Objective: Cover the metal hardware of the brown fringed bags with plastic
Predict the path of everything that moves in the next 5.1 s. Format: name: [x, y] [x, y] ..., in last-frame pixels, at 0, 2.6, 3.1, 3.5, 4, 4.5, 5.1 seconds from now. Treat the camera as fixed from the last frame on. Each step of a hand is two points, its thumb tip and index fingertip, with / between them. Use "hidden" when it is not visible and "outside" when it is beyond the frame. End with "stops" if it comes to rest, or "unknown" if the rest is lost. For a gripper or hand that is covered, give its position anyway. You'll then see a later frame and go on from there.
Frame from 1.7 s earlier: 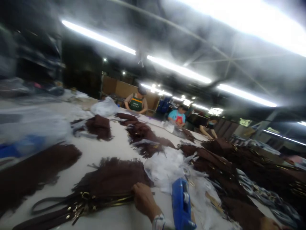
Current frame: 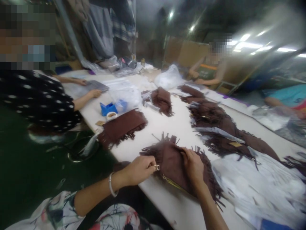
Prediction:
right hand: [184, 154]/[182, 149] outside outside outside outside [243, 227]/[234, 211] outside/[230, 212]

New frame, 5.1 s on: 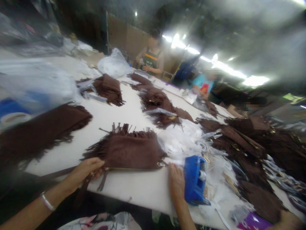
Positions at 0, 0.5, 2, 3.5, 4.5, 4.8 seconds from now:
small clear plastic sleeve: hidden [175, 174] [86, 209] [82, 202] [90, 191] [93, 190]
left hand: [107, 161]/[102, 169] [104, 163]/[101, 165] [83, 214]/[79, 214] [76, 208]/[75, 210] [91, 190]/[92, 196] [92, 184]/[95, 191]
right hand: [175, 175]/[169, 165] [178, 172]/[174, 174] [94, 197]/[101, 191] [91, 185]/[94, 182] [102, 184]/[101, 185] [102, 186]/[103, 194]

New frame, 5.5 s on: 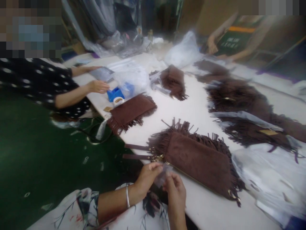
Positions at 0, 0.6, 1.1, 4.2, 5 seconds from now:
small clear plastic sleeve: [163, 176] [164, 176] [165, 178] [159, 182] [160, 180]
left hand: [165, 167]/[165, 167] [169, 165]/[165, 168] [166, 169]/[163, 170] [166, 173]/[166, 174] [166, 176]/[163, 174]
right hand: [168, 174]/[167, 177] [171, 171]/[170, 173] [170, 174]/[170, 174] [199, 210]/[197, 204] [170, 174]/[165, 175]

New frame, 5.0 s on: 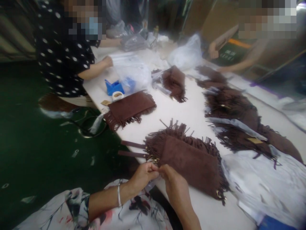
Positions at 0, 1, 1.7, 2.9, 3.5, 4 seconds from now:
small clear plastic sleeve: [155, 179] [155, 185] [155, 186] stops
left hand: [161, 175]/[158, 172] [163, 174]/[159, 175] [161, 176]/[157, 176] [159, 175]/[158, 176] [159, 174]/[155, 176] [160, 177]/[157, 179]
right hand: [165, 174]/[160, 174] [165, 175]/[165, 176] [161, 182]/[158, 176] [162, 182]/[160, 181] [160, 183]/[159, 179] [158, 189]/[157, 180]

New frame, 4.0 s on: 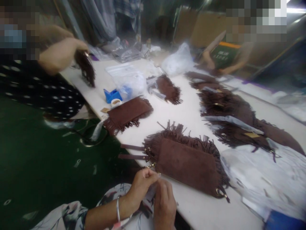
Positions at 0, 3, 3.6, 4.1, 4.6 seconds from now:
small clear plastic sleeve: [154, 187] [146, 192] [139, 182] [139, 179] [142, 183]
left hand: [159, 175]/[156, 178] [158, 179]/[154, 174] [154, 178]/[153, 173] [154, 178]/[153, 173] [157, 180]/[152, 175]
right hand: [158, 188]/[157, 179] [188, 205]/[186, 198] [160, 178]/[154, 179] [161, 178]/[159, 176] [160, 179]/[164, 177]

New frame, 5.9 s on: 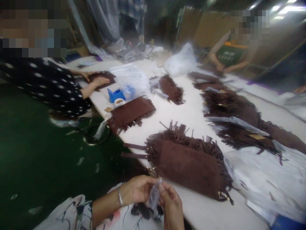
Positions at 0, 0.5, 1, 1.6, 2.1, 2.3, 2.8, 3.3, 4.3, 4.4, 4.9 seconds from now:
brown fringed suede bag: [188, 166] [188, 166] [188, 166] [203, 171] [186, 157] [188, 156] [189, 156] [189, 157] [193, 160] stops
small clear plastic sleeve: [154, 194] [149, 193] [157, 193] [167, 192] [157, 164] stops
small clear plastic sleeve: hidden hidden hidden hidden hidden hidden [237, 166] [235, 165] [230, 181] [206, 175] [151, 188]
right hand: [161, 186]/[159, 184] [159, 186]/[155, 189] [173, 187]/[172, 186] [189, 180]/[192, 169] [189, 184]/[192, 168] [219, 184]/[216, 174] [248, 186]/[240, 173] [245, 181]/[238, 169] [239, 194]/[231, 191] [219, 191]/[212, 190] [158, 188]/[160, 185]

